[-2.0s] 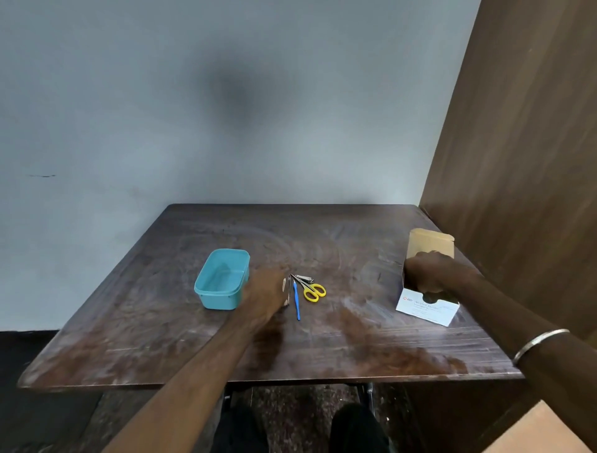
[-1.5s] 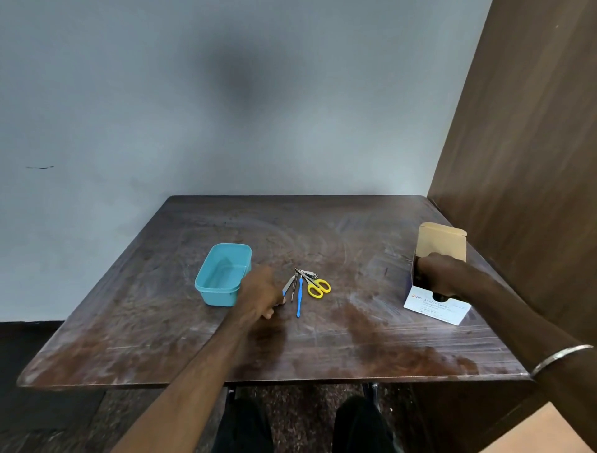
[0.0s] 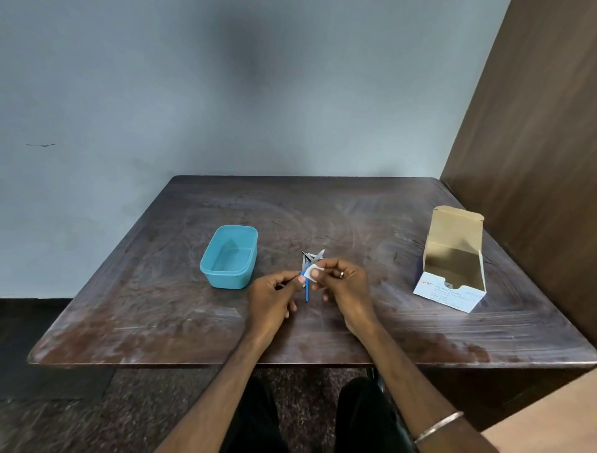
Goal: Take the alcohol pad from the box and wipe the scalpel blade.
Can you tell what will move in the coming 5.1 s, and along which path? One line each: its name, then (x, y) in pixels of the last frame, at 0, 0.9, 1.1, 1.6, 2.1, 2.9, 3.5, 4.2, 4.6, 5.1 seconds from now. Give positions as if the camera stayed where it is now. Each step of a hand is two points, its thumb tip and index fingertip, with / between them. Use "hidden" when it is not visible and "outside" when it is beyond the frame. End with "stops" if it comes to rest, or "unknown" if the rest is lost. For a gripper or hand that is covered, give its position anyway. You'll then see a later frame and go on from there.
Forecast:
scalpel blade with short blue grip: (307, 268) (307, 268) (301, 264) (293, 265) (292, 268) (298, 279) (291, 275) (296, 280) stops
small white alcohol pad: (312, 273) (310, 281) (309, 278) (308, 277) (306, 283) (308, 285) (306, 288) (309, 291) stops
left hand: (302, 277)/(307, 273) (305, 283)/(307, 276) (304, 277)/(306, 278) (297, 268)/(304, 276) (299, 273)/(301, 281) (291, 269)/(293, 278) (297, 274)/(301, 283) (295, 274)/(296, 283) (295, 274)/(297, 280) (297, 280)/(303, 278)
right hand: (313, 272)/(314, 270) (303, 283)/(306, 277) (303, 277)/(303, 280) (305, 279)/(306, 284) (303, 283)/(304, 287) (306, 287)/(301, 279) (306, 287)/(305, 281) (310, 288)/(304, 280) (309, 288)/(305, 282) (312, 286)/(310, 284)

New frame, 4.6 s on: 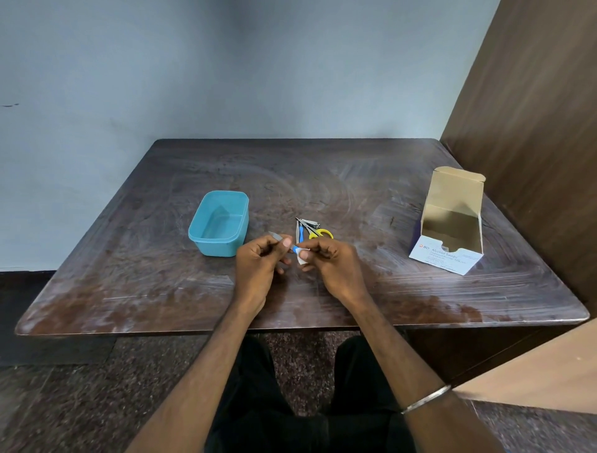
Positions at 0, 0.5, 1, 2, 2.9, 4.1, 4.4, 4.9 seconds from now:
scalpel blade with short blue grip: (289, 246) (290, 247) (295, 248) (289, 244) (290, 242) (287, 237) (280, 238) (281, 242)
small white alcohol pad: (302, 257) (307, 255) (308, 257) (305, 256) (312, 244) (304, 257) (301, 255) (302, 252)
left hand: (288, 240)/(290, 246) (291, 246)/(296, 243) (290, 244)/(296, 242) (289, 244)/(296, 241) (286, 240)/(279, 237) (294, 248)/(282, 227) (288, 243)/(275, 234) (288, 244)/(274, 232)
right hand: (303, 253)/(299, 247) (306, 251)/(304, 249) (308, 253)/(304, 246) (303, 253)/(303, 245) (313, 244)/(310, 235) (305, 254)/(304, 248) (301, 252)/(309, 245) (306, 248)/(305, 257)

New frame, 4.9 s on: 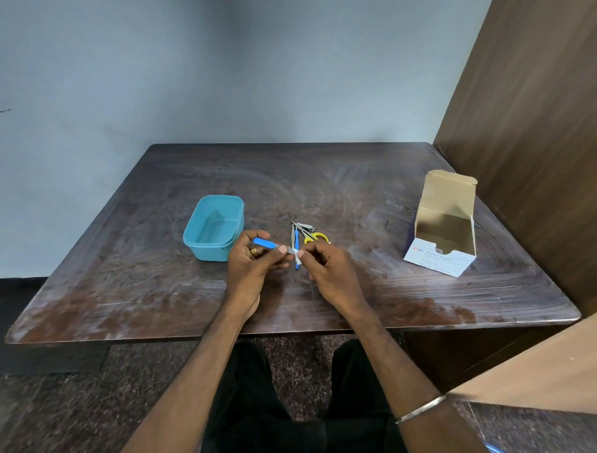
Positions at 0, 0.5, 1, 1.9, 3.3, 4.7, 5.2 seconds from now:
scalpel blade with short blue grip: (276, 247) (276, 247) (279, 247) (291, 263) (293, 255) (298, 245) (300, 251)
left hand: (284, 248)/(269, 236) (285, 249)/(270, 237) (285, 247)/(277, 240) (292, 256)/(295, 246) (297, 259)/(299, 247) (298, 258)/(299, 249) (300, 264)/(301, 253)
right hand: (302, 252)/(300, 261) (303, 252)/(302, 263) (307, 246)/(305, 258) (299, 255)/(296, 250) (304, 247)/(305, 247) (300, 252)/(297, 245) (303, 253)/(302, 248)

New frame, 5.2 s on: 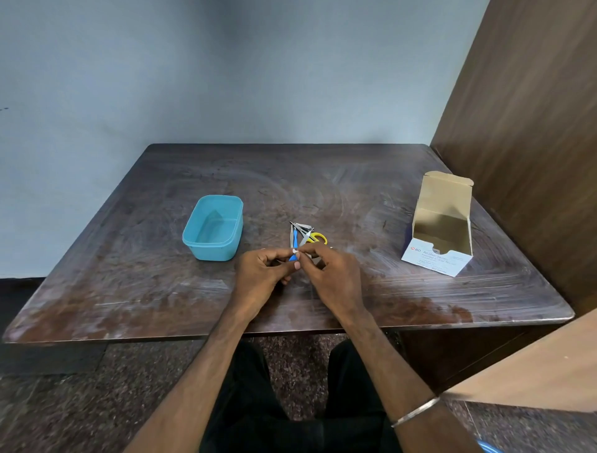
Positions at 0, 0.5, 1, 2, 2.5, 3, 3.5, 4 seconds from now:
scalpel blade with short blue grip: (298, 250) (301, 254) (302, 251) (299, 252) (301, 253) (307, 251) (245, 202) hidden
small white alcohol pad: (297, 252) (311, 241) (313, 237) (302, 247) (302, 248) (319, 235) (315, 237) (315, 240)
left hand: (299, 264)/(300, 252) (301, 268)/(299, 253) (298, 258)/(304, 250) (296, 259)/(302, 253) (296, 260)/(301, 252) (297, 262)/(303, 257) (239, 207)/(240, 214) (219, 227)/(211, 218)
right hand: (302, 252)/(300, 248) (316, 240)/(315, 237) (317, 239)/(316, 235) (305, 248)/(304, 247) (305, 249)/(304, 248) (324, 236)/(323, 236) (315, 240)/(318, 234) (318, 243)/(322, 226)

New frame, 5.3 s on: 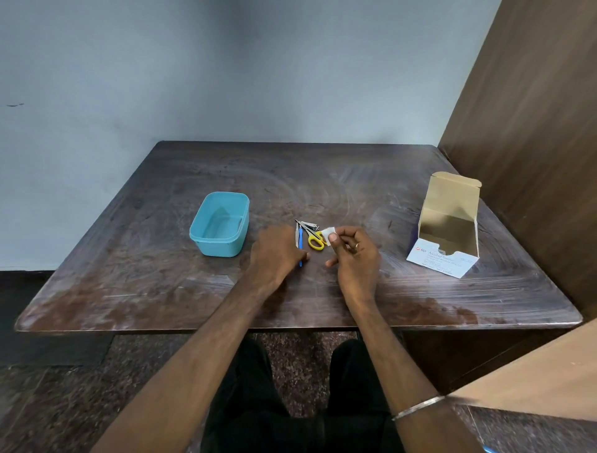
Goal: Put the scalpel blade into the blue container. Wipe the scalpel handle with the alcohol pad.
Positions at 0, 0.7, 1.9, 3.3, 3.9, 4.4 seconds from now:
small white alcohol pad: (327, 234) (322, 236) (316, 244) (310, 242) (318, 239) (319, 240)
long blue scalpel handle: (301, 247) (312, 233) (304, 242) (298, 242) (303, 243) (308, 243)
left hand: (309, 252)/(288, 245) (303, 251)/(300, 261) (288, 247)/(291, 237) (284, 240)/(287, 245) (292, 245)/(298, 250) (298, 247)/(299, 252)
right hand: (333, 235)/(335, 234) (327, 237)/(325, 235) (318, 241)/(314, 245) (315, 240)/(310, 241) (322, 233)/(316, 236) (323, 236)/(319, 233)

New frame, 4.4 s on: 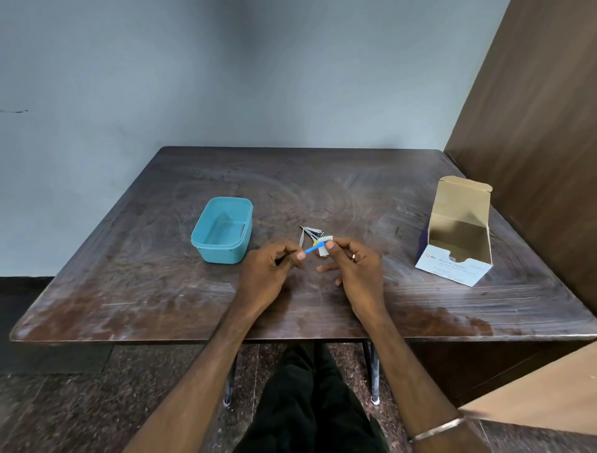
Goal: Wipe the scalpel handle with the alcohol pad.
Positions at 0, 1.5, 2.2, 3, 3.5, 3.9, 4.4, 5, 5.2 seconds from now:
small white alcohol pad: (325, 246) (332, 223) (325, 227) (314, 234) (304, 240) (297, 245) stops
long blue scalpel handle: (313, 248) (320, 237) (323, 231) (322, 228) (308, 229) (293, 234) (288, 234) stops
left hand: (303, 253)/(304, 258) (319, 245)/(320, 238) (317, 243)/(320, 240) (305, 241)/(313, 249) (311, 233)/(302, 226) (294, 227)/(297, 233) (276, 223)/(287, 221) (287, 230)/(290, 220) (285, 229)/(290, 220)
right hand: (330, 241)/(325, 239) (333, 224)/(328, 227) (327, 225)/(318, 229) (318, 236)/(310, 235) (308, 238)/(305, 235) (300, 246)/(301, 245) (299, 247)/(303, 253) stops

